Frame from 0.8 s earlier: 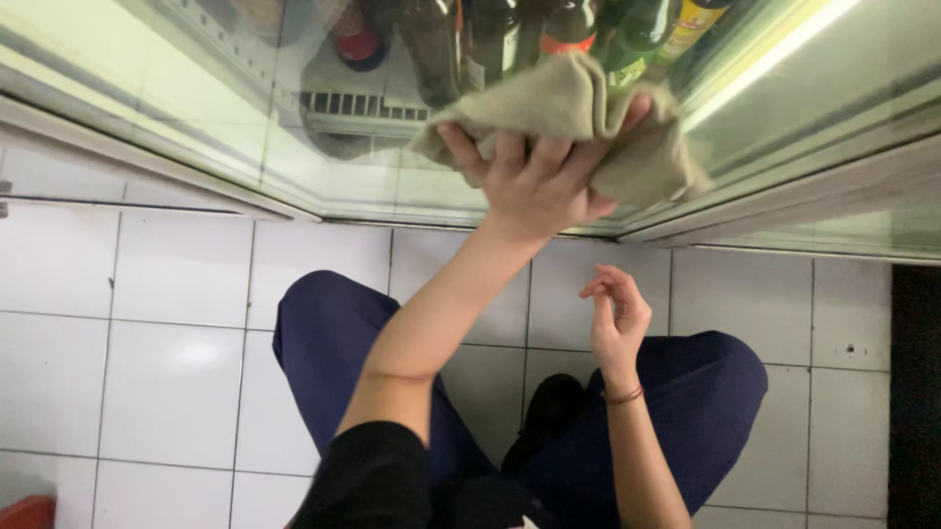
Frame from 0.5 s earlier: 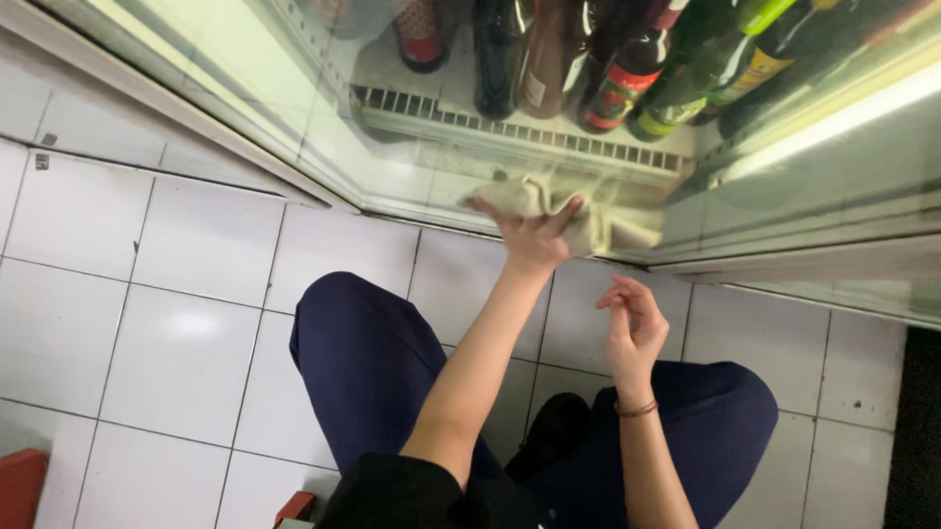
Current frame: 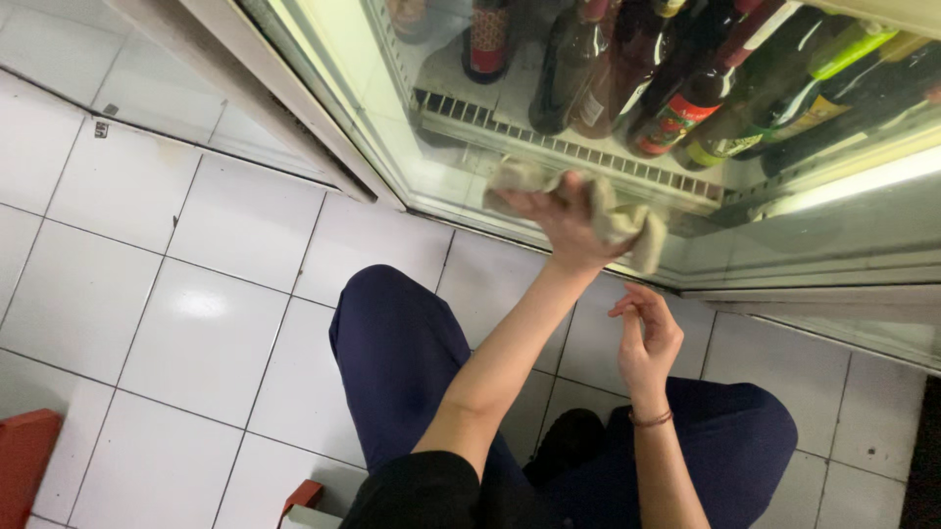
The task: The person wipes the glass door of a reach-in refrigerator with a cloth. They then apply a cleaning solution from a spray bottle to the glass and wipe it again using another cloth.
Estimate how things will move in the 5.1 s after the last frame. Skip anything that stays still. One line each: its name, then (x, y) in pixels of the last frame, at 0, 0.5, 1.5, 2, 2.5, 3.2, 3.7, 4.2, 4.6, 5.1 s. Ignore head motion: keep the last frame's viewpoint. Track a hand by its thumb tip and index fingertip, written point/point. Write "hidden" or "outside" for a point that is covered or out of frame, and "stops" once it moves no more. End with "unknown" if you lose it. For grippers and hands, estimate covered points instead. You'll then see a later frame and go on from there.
beige cloth: (585, 213) (436, 195) (421, 220) (559, 191) (615, 136) (782, 243) (759, 299) (686, 341) (615, 319) hidden
left hand: (635, 226)/(572, 181) (442, 182)/(395, 169) (437, 201)/(413, 192) (567, 217)/(581, 198) (637, 184)/(675, 167) (727, 255)/(804, 262) (730, 292)/(781, 306) (653, 344)/(709, 335) (625, 319)/(641, 293) unknown
right hand: (630, 302)/(626, 287) (600, 280)/(593, 263) (507, 297)/(499, 284) (570, 288)/(566, 276) (685, 314)/(687, 299) (788, 366)/(797, 353) (795, 390)/(803, 375) (736, 357)/(740, 339) (654, 324)/(622, 283) unknown

